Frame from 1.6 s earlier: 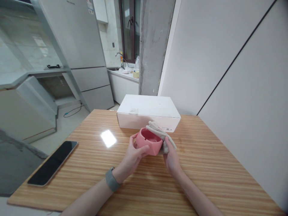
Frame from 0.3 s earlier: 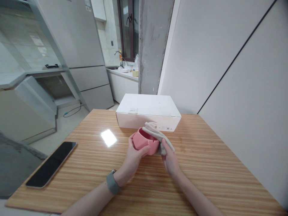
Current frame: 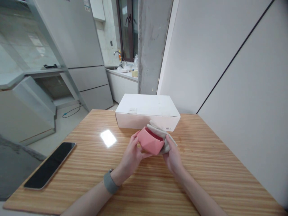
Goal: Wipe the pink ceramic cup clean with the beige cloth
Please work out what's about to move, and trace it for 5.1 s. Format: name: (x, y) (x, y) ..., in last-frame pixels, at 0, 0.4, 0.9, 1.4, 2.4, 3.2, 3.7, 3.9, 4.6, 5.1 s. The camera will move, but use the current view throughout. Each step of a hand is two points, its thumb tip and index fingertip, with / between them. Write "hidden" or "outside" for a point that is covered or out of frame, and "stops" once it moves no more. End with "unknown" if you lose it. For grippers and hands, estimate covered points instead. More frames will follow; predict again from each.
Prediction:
pink ceramic cup: (150, 141) (152, 144) (145, 137) (150, 139) (148, 138) (146, 138) (146, 141) (144, 137) (147, 139) (141, 137)
left hand: (140, 137)/(142, 132) (143, 143)/(150, 133) (144, 141)/(139, 128) (140, 135)/(142, 126) (145, 141)/(137, 126) (142, 138)/(140, 128) (151, 149)/(139, 130) (143, 139)/(142, 129) (144, 141)/(146, 133) (146, 138)/(135, 128)
right hand: (166, 133)/(159, 130) (169, 134)/(160, 130) (164, 136)/(158, 131) (166, 133)/(156, 127) (164, 135)/(157, 130) (162, 137)/(155, 130) (168, 134)/(163, 130) (173, 133)/(171, 128) (165, 137)/(158, 132) (162, 141)/(156, 137)

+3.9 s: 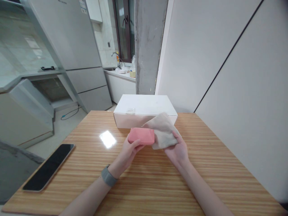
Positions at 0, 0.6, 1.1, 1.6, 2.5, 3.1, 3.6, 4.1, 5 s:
pink ceramic cup: (142, 136) (145, 137) (140, 136) (147, 135) (142, 134) (151, 138) (146, 140) (141, 135) (148, 143)
beige cloth: (162, 131) (160, 135) (157, 137) (163, 132) (159, 135) (164, 131) (160, 132) (157, 136) (160, 131)
left hand: (141, 138)/(140, 129) (142, 140)/(144, 132) (144, 137)/(134, 128) (141, 138)/(135, 126) (144, 139)/(132, 124) (144, 141)/(140, 127) (143, 143)/(138, 127) (138, 135)/(131, 125) (150, 154)/(138, 125)
right hand: (170, 131)/(168, 127) (163, 135)/(156, 131) (159, 140)/(154, 136) (167, 133)/(161, 128) (163, 136)/(157, 131) (167, 133)/(162, 129) (164, 134)/(157, 130) stops

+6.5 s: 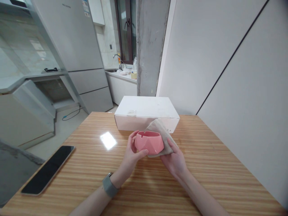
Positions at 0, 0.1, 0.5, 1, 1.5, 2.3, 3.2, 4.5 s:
pink ceramic cup: (149, 143) (149, 144) (146, 142) (144, 141) (151, 146) (143, 141) (150, 145) (150, 145)
beige cloth: (163, 136) (163, 136) (161, 139) (160, 141) (162, 134) (160, 139) (162, 135) (163, 136)
left hand: (148, 150)/(139, 131) (148, 152)/(139, 132) (148, 147)/(137, 131) (146, 144)/(135, 129) (150, 151)/(142, 130) (147, 145)/(135, 129) (149, 151)/(140, 130) (146, 148)/(141, 131)

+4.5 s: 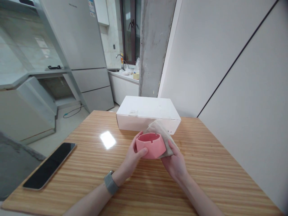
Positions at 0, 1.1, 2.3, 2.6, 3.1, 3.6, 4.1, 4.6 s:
pink ceramic cup: (151, 146) (153, 148) (149, 149) (150, 151) (149, 154) (153, 151) (150, 151) (150, 154)
left hand: (147, 148)/(142, 131) (150, 153)/(143, 131) (147, 150)/(148, 136) (142, 145)/(153, 144) (143, 141)/(152, 142) (153, 162)/(152, 141) (150, 153)/(146, 135) (147, 144)/(151, 143)
right hand: (167, 138)/(159, 135) (169, 138)/(160, 136) (170, 138)/(163, 136) (169, 140)/(164, 136) (163, 147)/(159, 140) (166, 140)/(160, 136) (165, 141)/(158, 138) (166, 143)/(159, 140)

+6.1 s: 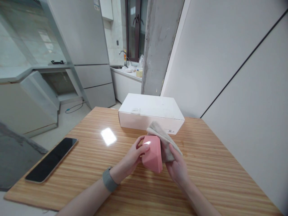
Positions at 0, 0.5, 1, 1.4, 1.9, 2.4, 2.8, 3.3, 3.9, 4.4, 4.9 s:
pink ceramic cup: (152, 154) (158, 152) (155, 152) (154, 154) (157, 153) (152, 155) (151, 155) (157, 152) (152, 151) (154, 152) (151, 149)
left hand: (149, 145)/(150, 139) (158, 165)/(151, 136) (151, 151)/(151, 139) (148, 144)/(150, 138) (157, 165)/(151, 134) (147, 147)/(152, 140) (147, 142)/(152, 140) (155, 161)/(152, 137) (147, 146)/(152, 140) (152, 157)/(154, 139) (151, 153)/(150, 135)
right hand: (169, 142)/(161, 138) (168, 139)/(160, 138) (169, 140)/(161, 138) (169, 141)/(161, 137) (171, 140)/(162, 137) (172, 141)/(163, 138) (170, 141)/(162, 138) (171, 139)/(162, 137) (171, 141)/(162, 138) (175, 139)/(167, 136) (172, 140)/(162, 137)

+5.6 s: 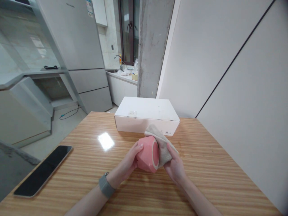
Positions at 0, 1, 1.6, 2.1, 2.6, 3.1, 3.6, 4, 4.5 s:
pink ceramic cup: (148, 154) (146, 151) (147, 151) (149, 151) (150, 156) (156, 157) (154, 158) (154, 157) (146, 148)
left hand: (143, 144)/(147, 141) (147, 156)/(146, 137) (141, 143)/(147, 140) (152, 162)/(147, 139) (150, 153)/(149, 142) (155, 169)/(149, 140) (151, 155)/(151, 146) (151, 160)/(150, 142) (139, 140)/(151, 141)
right hand: (166, 142)/(159, 140) (166, 141)/(157, 140) (167, 140)/(160, 139) (166, 141)/(159, 140) (166, 144)/(159, 141) (167, 142)/(158, 138) (166, 147)/(158, 140) (166, 144)/(158, 141) (174, 139)/(168, 137)

